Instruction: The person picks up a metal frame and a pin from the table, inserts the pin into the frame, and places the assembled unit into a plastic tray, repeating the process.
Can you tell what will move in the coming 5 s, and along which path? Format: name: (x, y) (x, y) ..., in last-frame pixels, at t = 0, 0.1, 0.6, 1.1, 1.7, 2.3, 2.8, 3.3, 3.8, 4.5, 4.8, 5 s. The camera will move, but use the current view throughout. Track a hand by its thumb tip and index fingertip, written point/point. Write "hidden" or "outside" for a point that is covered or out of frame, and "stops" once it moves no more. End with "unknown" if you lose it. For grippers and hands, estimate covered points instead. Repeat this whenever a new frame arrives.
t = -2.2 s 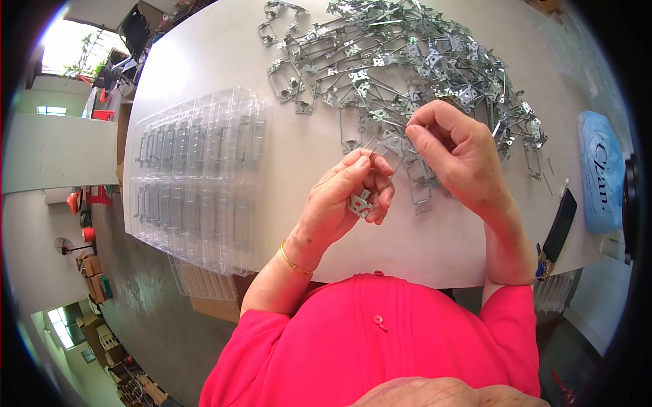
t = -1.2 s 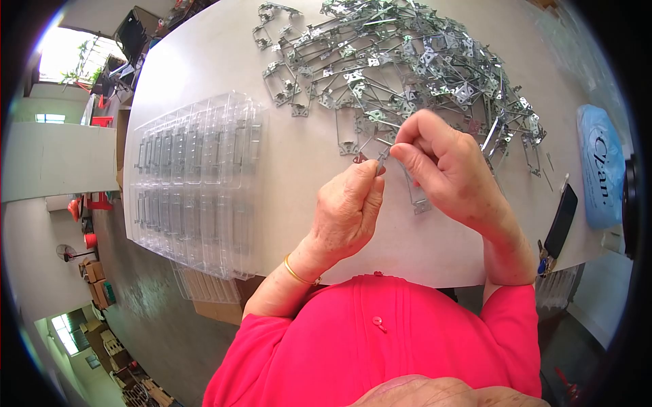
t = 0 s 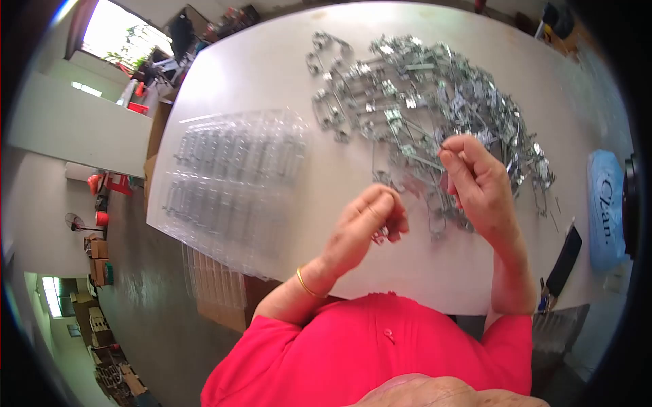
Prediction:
metal frame with hinged end plates: (397, 209) (392, 207) (389, 189) (400, 194) (419, 217) (393, 203) (404, 193) (402, 201) (404, 201) (399, 213) (401, 220) (406, 232)
steel pin: (440, 147) (429, 154) (409, 176) (411, 179) (420, 176) (419, 170) (411, 184) (410, 192) (412, 196) (406, 205) (408, 210) (413, 213)
left hand: (389, 196)/(402, 213) (381, 190)/(397, 206) (393, 199)/(397, 194) (394, 204)/(399, 194) (402, 219)/(411, 214) (381, 186)/(404, 204) (398, 206)/(400, 200) (393, 211)/(397, 204) (395, 210)/(396, 205) (390, 220)/(391, 214) (388, 228)/(390, 222) (390, 238)/(393, 234)
right hand: (447, 158)/(446, 157) (439, 166)/(439, 164) (425, 185)/(424, 185) (421, 179)/(412, 186) (429, 182)/(434, 197) (430, 183)/(424, 178) (420, 192)/(416, 184) (424, 200)/(409, 194) (424, 206)/(408, 196) (413, 199)/(402, 203) (412, 208)/(407, 211) (411, 207)/(410, 202)

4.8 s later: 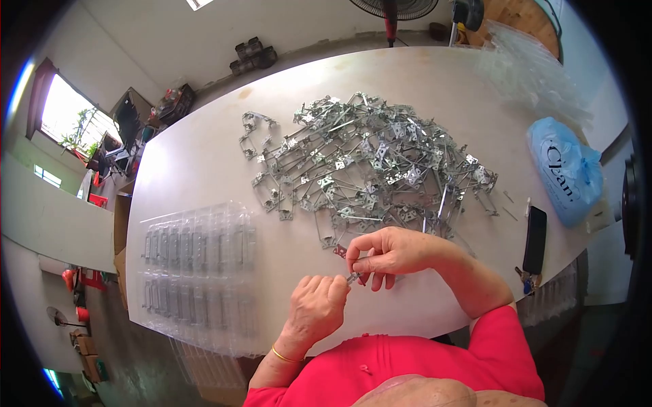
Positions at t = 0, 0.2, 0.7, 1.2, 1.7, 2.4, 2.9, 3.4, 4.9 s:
metal frame with hinged end plates: (351, 279) (361, 286) (346, 277) (333, 233) (317, 248) (324, 257) (334, 258) (336, 251) (336, 265)
steel pin: (354, 269) (360, 269) (352, 260) (344, 251) (335, 241) (342, 231) (336, 239) (336, 242) (351, 222)
left hand: (344, 288)/(343, 283) (349, 295)/(349, 292) (341, 282)/(339, 279) (277, 261)/(280, 234) (302, 250)/(323, 228) (305, 249)/(341, 244) (318, 254)/(347, 248) (335, 263)/(339, 249) (326, 256)/(356, 259)
right hand: (357, 267)/(355, 270) (357, 266)/(356, 261) (355, 271)/(354, 261) (365, 221)/(365, 216) (345, 244)/(348, 240) (355, 231)/(345, 228) (349, 241)/(345, 238) (348, 241)/(343, 236) (361, 223)/(359, 224)

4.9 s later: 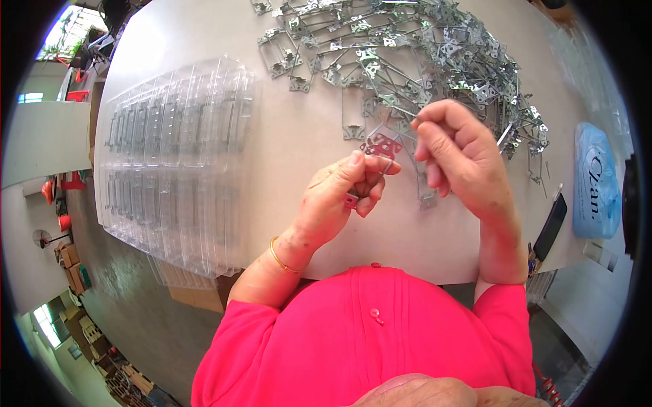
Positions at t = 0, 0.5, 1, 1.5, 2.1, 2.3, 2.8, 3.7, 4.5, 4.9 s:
metal frame with hinged end plates: (369, 170) (365, 164) (386, 157) (398, 181) (369, 170) (365, 168) (370, 154) (373, 167) (453, 138) (384, 189)
steel pin: (413, 117) (391, 143) (396, 148) (401, 137) (403, 127) (404, 121) (377, 142) (390, 142) hidden hidden
left hand: (360, 154)/(396, 169) (352, 151)/(389, 161) (377, 176)/(378, 161) (391, 191)/(391, 182) (357, 155)/(388, 175) (351, 150)/(384, 167) (355, 159)/(373, 155) (355, 161)/(385, 154) (328, 189)/(339, 175) (341, 167)/(389, 180)
right hand: (429, 124)/(422, 124) (408, 153)/(394, 142) (408, 147)/(387, 140) (409, 146)/(410, 161) (427, 118)/(426, 121) (432, 127)/(431, 118) (397, 155)/(396, 146) (407, 159)/(398, 149) (500, 117)/(500, 113) (416, 189)/(420, 199)

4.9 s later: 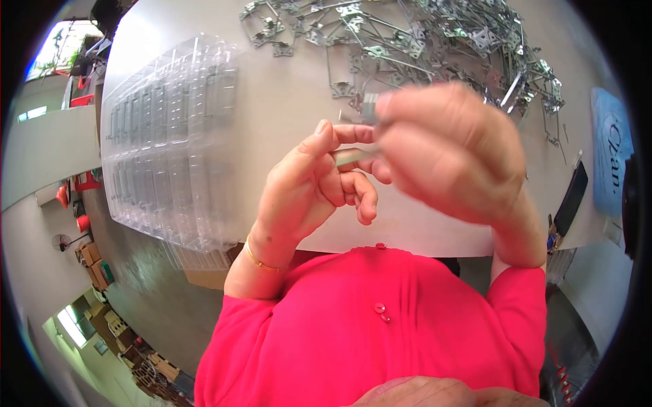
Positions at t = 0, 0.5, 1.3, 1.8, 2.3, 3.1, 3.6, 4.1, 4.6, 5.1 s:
metal frame with hinged end plates: (362, 137) (309, 163) (348, 148) (341, 166) (327, 227) (132, 221) (153, 211) (167, 205) (169, 203) hidden
steel pin: hidden hidden (358, 87) (351, 97) (356, 91) (360, 88) (358, 92) (357, 95) (359, 94) (436, 42)
left hand: (314, 120)/(376, 131) (301, 133)/(316, 119) (317, 147)/(318, 132) (336, 215)/(331, 194) (319, 248)/(312, 243) (147, 234)/(137, 232) (160, 222)/(157, 216) (171, 219)/(167, 211) (173, 219)/(164, 205) (221, 204)/(211, 197)
right hand: (398, 133)/(397, 140) (364, 178)/(349, 183) (377, 103)/(376, 96) (368, 108)/(362, 105) (372, 104)/(366, 102) (374, 98)/(369, 94) (372, 104)/(366, 99) (371, 106)/(364, 101) (371, 105)/(366, 101) (447, 61)/(433, 50)

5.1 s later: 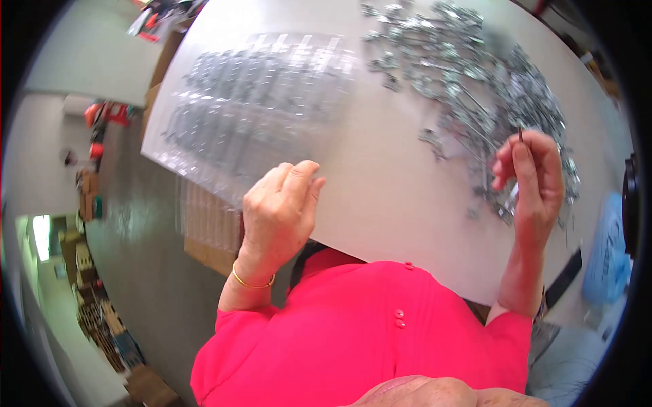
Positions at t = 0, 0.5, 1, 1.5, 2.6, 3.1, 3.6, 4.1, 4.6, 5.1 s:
steel pin: (521, 134) (596, 163) (612, 169) (505, 124) (485, 123) (470, 140) (469, 138) (474, 141) (474, 146) (496, 124)
metal frame with hinged end plates: hidden hidden (505, 145) (460, 162) (451, 158) (457, 152) (459, 148) (463, 150) (467, 159) (451, 152)
left hand: (318, 180)/(316, 170) (463, 158)/(468, 150) (497, 142)/(506, 141) (468, 151)/(468, 156) (444, 133)/(461, 151) (453, 137)/(462, 153) (457, 158)/(458, 152) (458, 163)/(460, 154) (458, 174)/(463, 167) (447, 134)/(454, 153)
right hand: (523, 146)/(517, 138) (595, 183)/(587, 162) (610, 187)/(604, 170) (513, 141)/(512, 138) (492, 140)/(489, 141) (482, 154)/(479, 157) (481, 151)/(479, 154) (482, 149)/(471, 149) (482, 151)/(478, 159) (509, 127)/(501, 133)

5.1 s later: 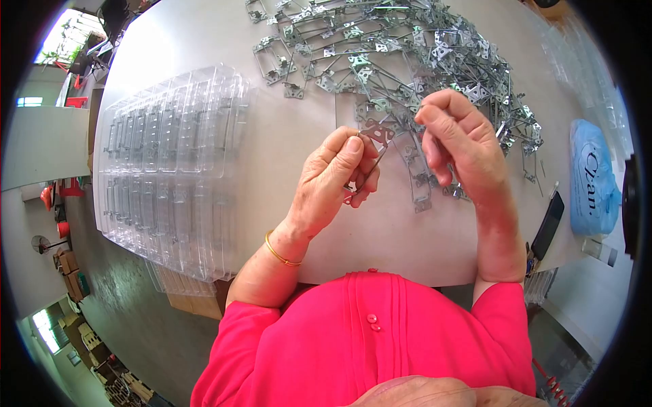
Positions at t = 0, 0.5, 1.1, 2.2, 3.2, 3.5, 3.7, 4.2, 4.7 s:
steel pin: (417, 108) (392, 137) (397, 141) (403, 119) (391, 145) (392, 143) (390, 149) (396, 149) (401, 157)
metal frame with hinged end plates: (369, 158) (367, 156) (388, 150) (367, 163) (383, 152) (390, 152) (381, 148) (389, 155) (394, 160)
left hand: (358, 139)/(375, 156) (354, 139)/(370, 154) (379, 166)/(379, 162) (348, 135)/(369, 155) (380, 166)/(379, 159) (384, 170)/(382, 162) (378, 166)/(376, 157) (384, 171)/(384, 165) (384, 174)/(384, 173)
right hand: (435, 106)/(426, 116) (406, 143)/(397, 147) (408, 143)/(394, 138) (421, 126)/(413, 126) (402, 158)/(396, 144) (402, 157)/(390, 144) (402, 161)/(388, 146) (412, 165)/(387, 142) (414, 143)/(395, 144)

